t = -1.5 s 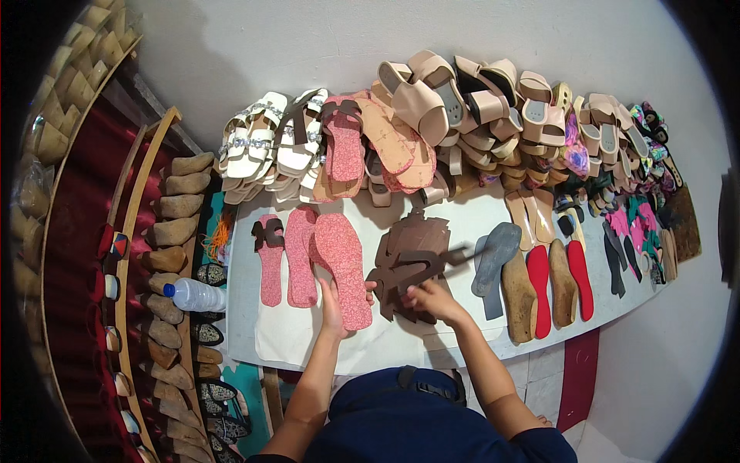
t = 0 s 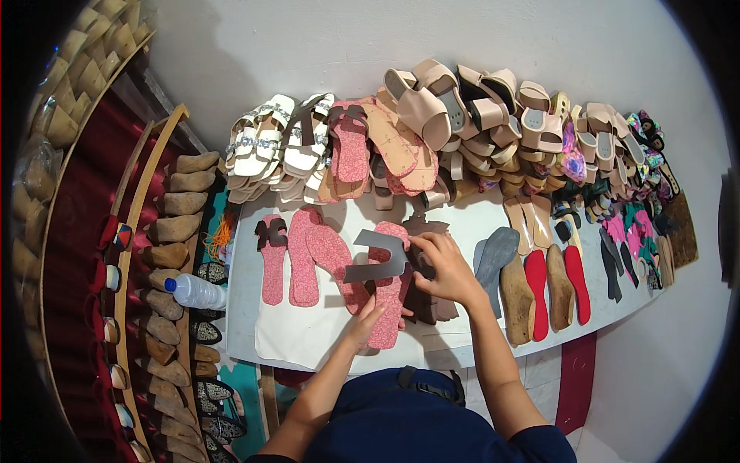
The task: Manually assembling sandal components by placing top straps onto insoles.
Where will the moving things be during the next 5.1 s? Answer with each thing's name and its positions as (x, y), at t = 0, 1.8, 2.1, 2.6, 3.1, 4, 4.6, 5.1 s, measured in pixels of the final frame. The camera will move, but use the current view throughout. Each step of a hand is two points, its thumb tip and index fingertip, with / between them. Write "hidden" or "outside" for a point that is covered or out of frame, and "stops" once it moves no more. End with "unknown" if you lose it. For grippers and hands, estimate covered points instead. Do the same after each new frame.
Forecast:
pink patterned insole: (388, 286) (402, 301) (405, 297) (412, 290) (408, 294) (404, 302) stops
dark brown H-shaped strap: (399, 258) (404, 270) (409, 266) (418, 259) (411, 266) (408, 272) stops
left hand: (384, 301)/(395, 290) (392, 313)/(415, 313) (397, 312)/(408, 303) (384, 311)/(405, 312) (360, 281)/(361, 273) (377, 288)/(383, 276) (382, 291)/(382, 277) (374, 288)/(376, 281)
right hand: (421, 275)/(417, 238) (407, 255)/(412, 242) (413, 253)/(415, 240) (426, 243)/(423, 231) (419, 250)/(417, 237) (409, 256)/(408, 243) stops

